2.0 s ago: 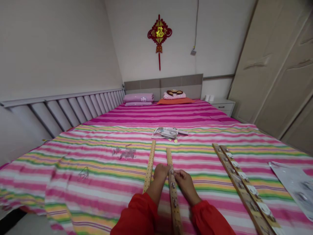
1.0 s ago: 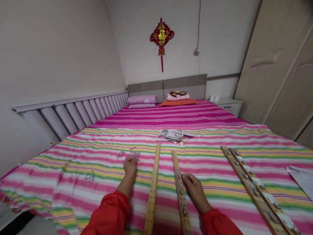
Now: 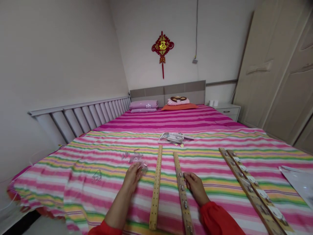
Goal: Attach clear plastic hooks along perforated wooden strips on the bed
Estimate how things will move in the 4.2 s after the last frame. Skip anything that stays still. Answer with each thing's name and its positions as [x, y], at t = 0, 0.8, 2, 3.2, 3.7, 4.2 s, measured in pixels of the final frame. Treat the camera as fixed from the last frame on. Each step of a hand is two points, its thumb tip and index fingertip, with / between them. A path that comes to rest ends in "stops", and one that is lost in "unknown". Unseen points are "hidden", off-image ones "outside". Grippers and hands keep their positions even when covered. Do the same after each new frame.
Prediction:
clear plastic adhesive hook: [138, 164] [178, 178] [179, 162] stops
left hand: [140, 163]/[139, 163] [174, 173]/[173, 179] [176, 161]/[175, 160] [176, 163]/[175, 165] [176, 161]/[174, 164] [173, 157]/[172, 163]
right hand: [184, 172]/[184, 177] [183, 177]/[183, 182] [181, 162]/[183, 166] [180, 164]/[182, 166] unknown

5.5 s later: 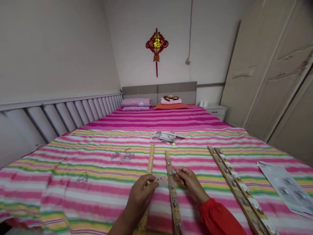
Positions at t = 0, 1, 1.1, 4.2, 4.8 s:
clear plastic adhesive hook: [160, 181] [169, 181] [169, 180] [168, 156] [168, 155]
left hand: [153, 186]/[159, 184] [163, 181]/[167, 177] [165, 178]/[164, 176] unknown
right hand: [176, 169]/[176, 172] [173, 183]/[174, 186] [174, 182]/[175, 186] [170, 157]/[171, 156] [174, 156]/[175, 159]

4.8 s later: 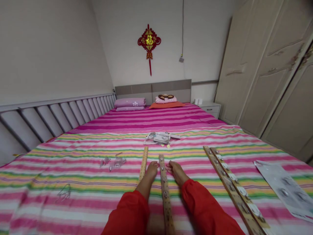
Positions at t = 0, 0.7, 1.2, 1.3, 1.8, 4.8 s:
perforated wooden strip with clear hooks: [165, 191] [165, 191] [165, 194] [165, 193] [191, 189] [216, 187]
left hand: [159, 164]/[160, 163] [155, 186]/[157, 180] [155, 186]/[156, 183] [155, 186]/[155, 182] [155, 186]/[156, 182] [112, 169]/[108, 170]
right hand: [168, 160]/[169, 163] outside outside outside outside unknown

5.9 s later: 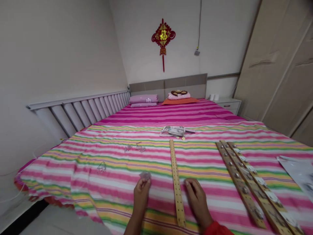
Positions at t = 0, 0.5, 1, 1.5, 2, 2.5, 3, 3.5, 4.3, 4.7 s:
clear plastic adhesive hook: [146, 176] [165, 189] [164, 187] [166, 187] [169, 186] [175, 186] [177, 188] [178, 186] [179, 195] [179, 197]
clear plastic adhesive hook: [144, 176] [158, 183] [158, 187] [160, 187] [168, 195] [161, 211] [165, 215] [151, 173] stops
left hand: [151, 179]/[150, 180] [168, 193]/[166, 194] [159, 191]/[159, 189] [160, 187]/[160, 181] [163, 193]/[166, 185] [165, 208]/[162, 197] [169, 217]/[161, 201] [149, 167]/[151, 171] [176, 193]/[175, 194] [177, 196]/[174, 198]
right hand: [187, 182]/[185, 183] [173, 192]/[170, 193] [171, 185]/[168, 188] [170, 185]/[167, 186] [174, 183]/[172, 183] [181, 186]/[179, 187] [185, 188]/[183, 189] [185, 187]/[184, 188] [183, 189]/[186, 196] [184, 191]/[182, 189]

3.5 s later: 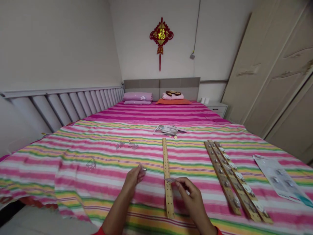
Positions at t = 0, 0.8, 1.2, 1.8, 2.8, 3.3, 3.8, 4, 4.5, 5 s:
clear plastic adhesive hook: [170, 181] [170, 190] [170, 191] [170, 200] stops
clear plastic adhesive hook: [143, 170] [143, 170] [143, 170] [143, 170] [143, 170] [143, 170] [143, 170] [143, 170] [141, 167] [155, 180]
left hand: [142, 164]/[144, 168] [167, 187]/[166, 189] [168, 190]/[165, 193] [169, 198]/[165, 200] [167, 191]/[164, 198] unknown
right hand: [177, 182]/[175, 183] [174, 184]/[176, 191] [175, 185]/[173, 184] [172, 193]/[172, 195] [174, 193]/[175, 199] [171, 202]/[172, 212] [170, 202]/[172, 214] [175, 199]/[177, 211] [178, 195]/[178, 205] [175, 190]/[174, 197]

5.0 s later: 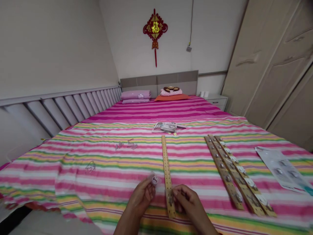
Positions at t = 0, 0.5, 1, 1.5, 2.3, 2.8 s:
clear plastic adhesive hook: [155, 180] [167, 188] [169, 193] [173, 193] [168, 179] [168, 179]
left hand: [152, 177]/[152, 175] [165, 184]/[163, 184] [169, 189]/[166, 188] [175, 196]/[171, 195] [167, 179]/[165, 180] [166, 180]/[165, 181]
right hand: [174, 190]/[174, 196] [173, 195]/[172, 196] [172, 200]/[174, 193] [176, 192]/[177, 195] [170, 176]/[170, 178] [170, 178]/[169, 178]

